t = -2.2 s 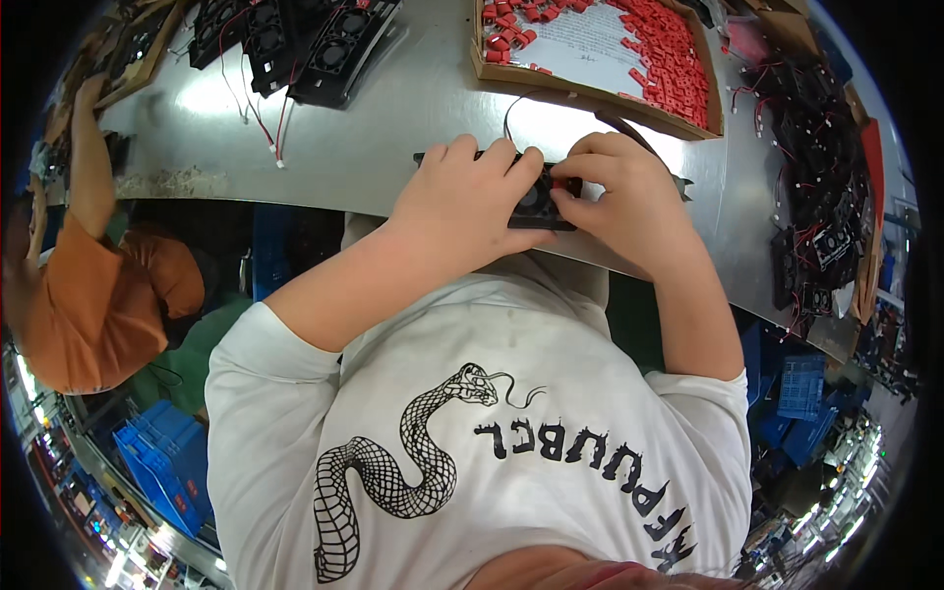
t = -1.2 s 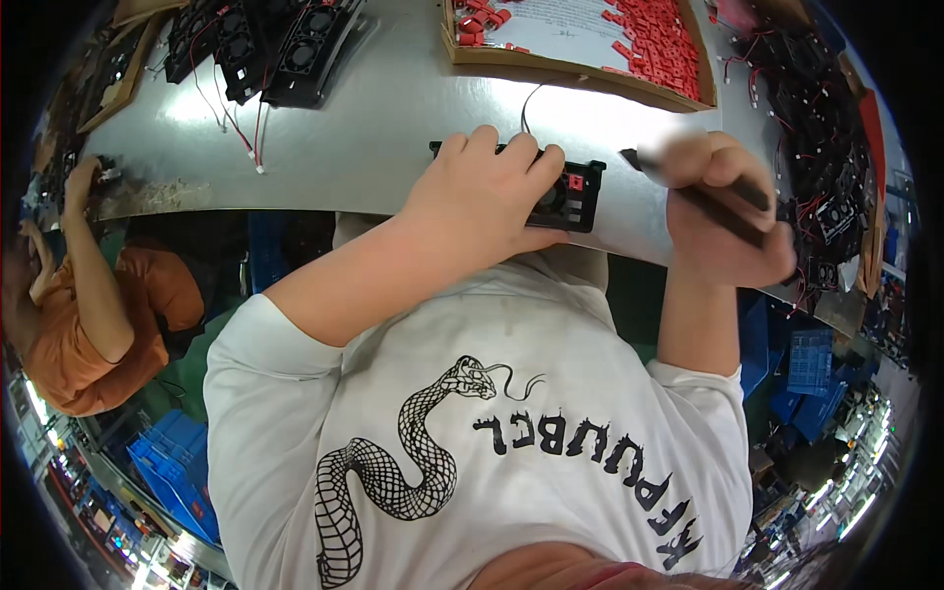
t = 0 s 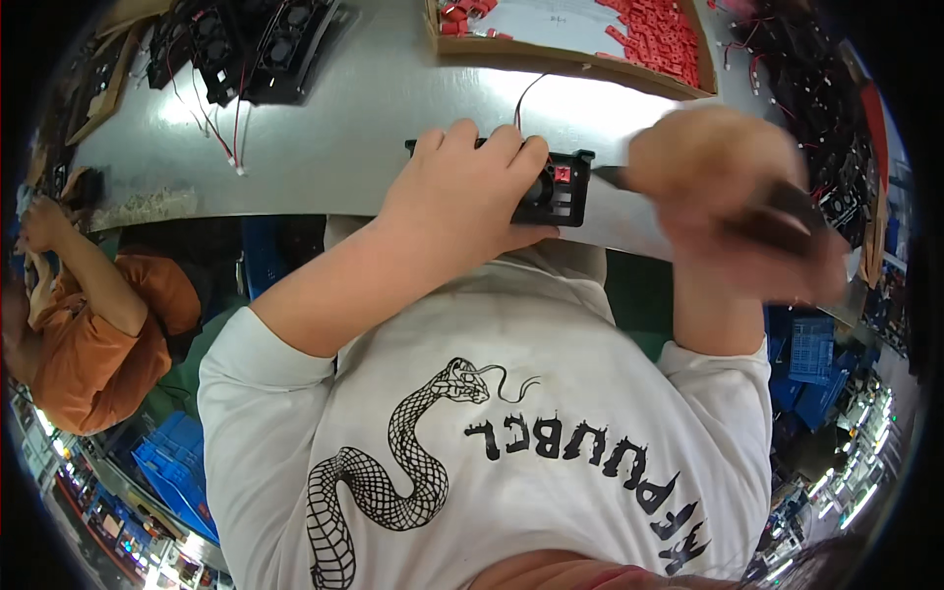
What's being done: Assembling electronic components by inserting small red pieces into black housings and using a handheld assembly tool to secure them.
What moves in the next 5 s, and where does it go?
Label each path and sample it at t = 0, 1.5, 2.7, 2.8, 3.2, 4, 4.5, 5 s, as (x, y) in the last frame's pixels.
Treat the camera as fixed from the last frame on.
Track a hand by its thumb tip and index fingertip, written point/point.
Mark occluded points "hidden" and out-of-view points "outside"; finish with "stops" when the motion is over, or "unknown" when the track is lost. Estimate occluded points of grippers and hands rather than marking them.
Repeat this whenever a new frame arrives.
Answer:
black dual-fan housing with wires: (501, 181) (496, 179) (505, 183) (506, 182) (518, 176) (506, 182) (505, 180) (388, 95)
dark-handled pliers: (708, 204) (638, 191) (633, 184) (632, 184) (630, 198) (642, 206) (634, 217) (682, 199)
small red plastic piece: (562, 174) (560, 168) (566, 180) (565, 180) (565, 180) (563, 181) (564, 178) (455, 83)
left hand: (532, 221)/(530, 154) (534, 222)/(526, 156) (536, 230)/(535, 157) (536, 229)/(534, 158) (529, 240)/(545, 174) (531, 233)/(533, 158) (535, 229)/(533, 155) (439, 140)/(442, 55)
right hand: (786, 202)/(629, 142) (771, 265)/(659, 163) (767, 291)/(652, 114) (764, 287)/(644, 123) (759, 228)/(595, 242) (763, 315)/(696, 193) (744, 357)/(701, 196) (640, 283)/(672, 146)

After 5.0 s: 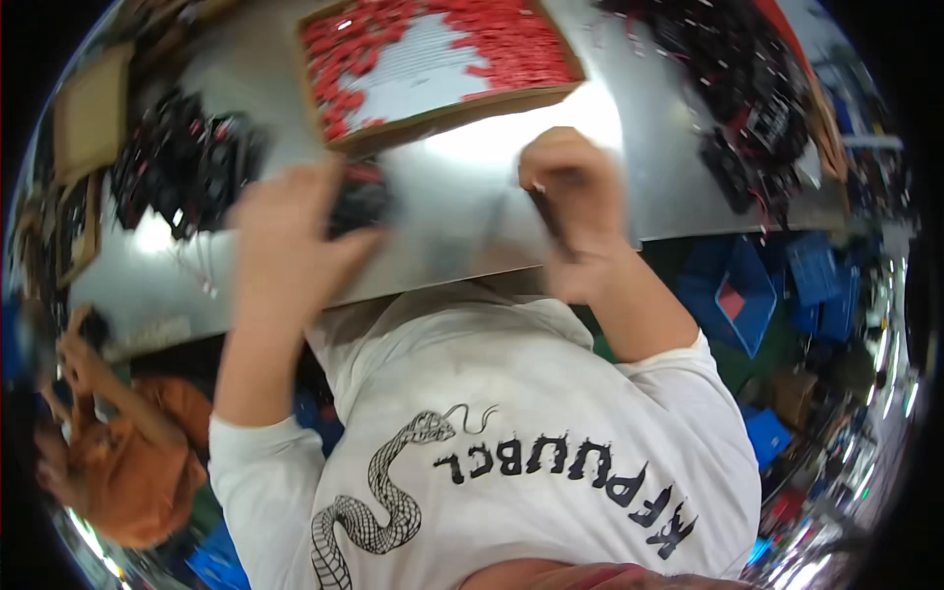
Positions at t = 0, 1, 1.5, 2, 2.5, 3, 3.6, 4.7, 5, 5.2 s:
black dual-fan housing with wires: (313, 204) (221, 173) stops
dark-handled pliers: (555, 204) (507, 154) stops
black dual-fan housing with wires: (729, 171) (704, 156) (482, 261) (354, 257) (358, 251) (391, 237) (370, 239) stops
small red plastic piece: (361, 174) (221, 128) stops
small red switch piece: hidden hidden hidden (351, 96) (443, 162) (444, 202) (421, 210) (424, 207) (425, 209) hidden
small red plastic piece: hidden hidden hidden hidden hidden hidden hidden (479, 69) (433, 192) (428, 207)
left hand: (356, 232)/(332, 164) (378, 249)/(379, 210) (509, 281)/(550, 226) (403, 270)/(367, 196) (420, 263)/(367, 192) (446, 273)/(401, 193) (432, 264)/(394, 198) (435, 263)/(400, 202) stops
right hand: (538, 295)/(523, 163) (710, 178)/(730, 154) (538, 291)/(517, 205) (375, 92)/(362, 80) (450, 161)/(442, 145) (473, 212)/(471, 198) (460, 220)/(449, 196) (482, 72)/(484, 65) (448, 184)/(439, 170) (445, 213)/(434, 200)

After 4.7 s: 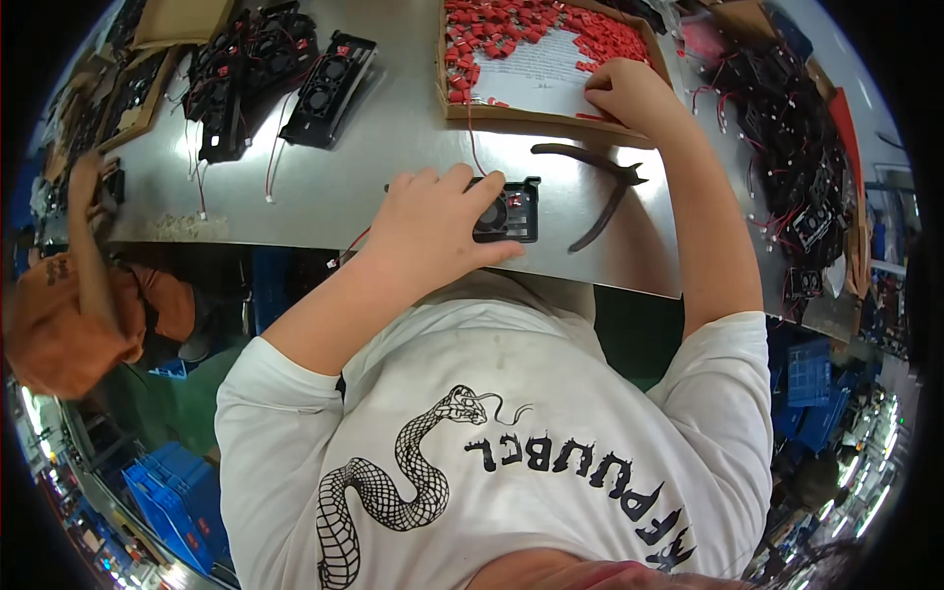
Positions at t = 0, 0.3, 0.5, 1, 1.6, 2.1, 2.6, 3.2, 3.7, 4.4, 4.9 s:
dark-handled pliers: (606, 180) (606, 180) (606, 180) (606, 180) (603, 174) (612, 249) (639, 191) (659, 206) (629, 188) (596, 194) (638, 193)
black dual-fan housing with wires: (465, 208) (465, 210) (464, 209) (464, 211) (455, 210) (457, 210) (491, 215) (492, 218) (487, 217) (481, 214) (486, 221)
small red plastic piece: (590, 94) (528, 186) (520, 197) (518, 199) (508, 199) (506, 201) (543, 208) stops
left hand: (507, 250)/(494, 184) (510, 251)/(494, 185) (510, 251)/(496, 184) (511, 252)/(495, 185) (500, 251)/(486, 182) (499, 254)/(486, 183) (526, 255)/(524, 192) stops
right hand: (593, 98)/(595, 92) (545, 183)/(541, 168) (533, 208)/(527, 192) (531, 210)/(523, 194) (564, 291)/(576, 180) (579, 307)/(561, 263) (718, 191)/(644, 182) (714, 209)/(627, 192) (639, 197)/(567, 197) (683, 203)/(606, 182) (752, 220)/(663, 162)

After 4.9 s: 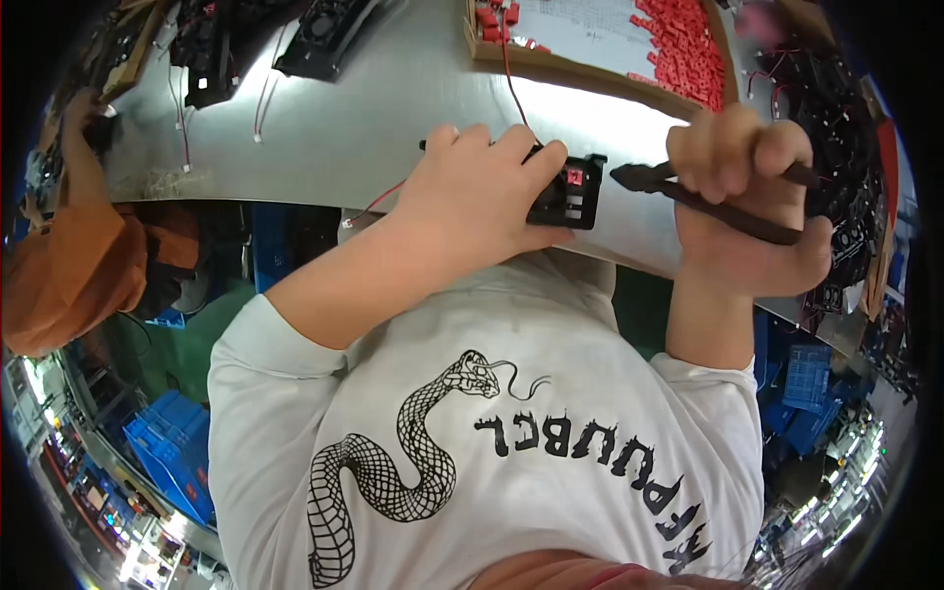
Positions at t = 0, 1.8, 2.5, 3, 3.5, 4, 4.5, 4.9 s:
dark-handled pliers: (701, 187) (664, 212) (653, 205) (667, 205) (668, 204) (656, 225) (656, 245) (662, 235)
small red plastic piece: (574, 177) (581, 192) stops
left hand: (552, 235)/(554, 159) (559, 247)/(560, 171) (560, 244)/(564, 169) stops
right hand: (825, 262)/(747, 168) (754, 339)/(702, 163) (728, 322)/(663, 161) (788, 275)/(721, 147) (790, 287)/(737, 144) (730, 366)/(732, 223) (707, 412)/(731, 241) (719, 372)/(727, 227)

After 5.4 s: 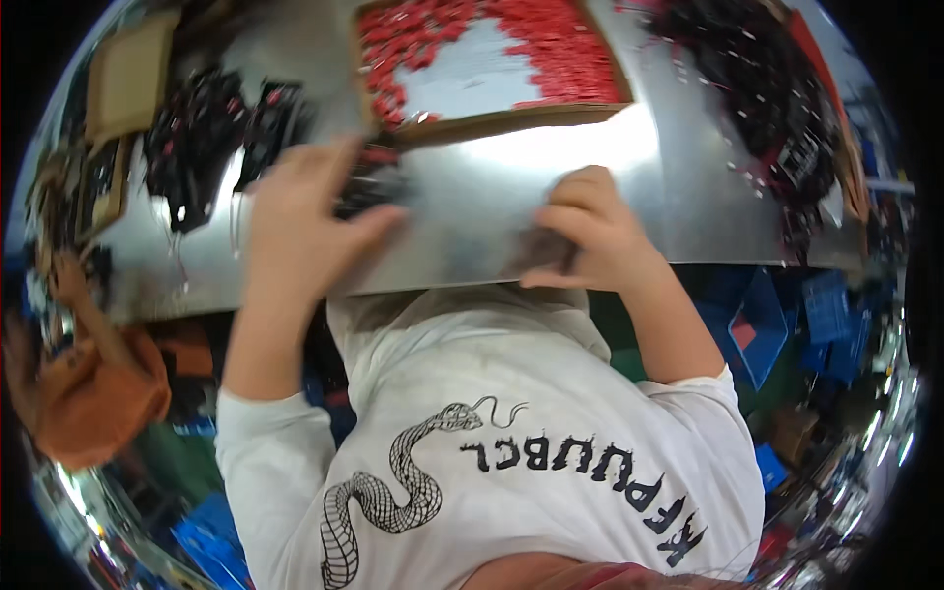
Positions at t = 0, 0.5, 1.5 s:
dark-handled pliers: (549, 243) (566, 162) (566, 162)
black dual-fan housing with wires: (336, 180) (267, 135) (267, 135)
black dual-fan housing with wires: hidden (770, 116) (475, 266)
small red plastic piece: (378, 155) (271, 95) (271, 95)
left hand: (385, 213)/(354, 141) (304, 222)/(274, 170) (467, 303)/(493, 218)
right hand: (532, 285)/(537, 208) (748, 125)/(778, 132) (574, 273)/(541, 211)

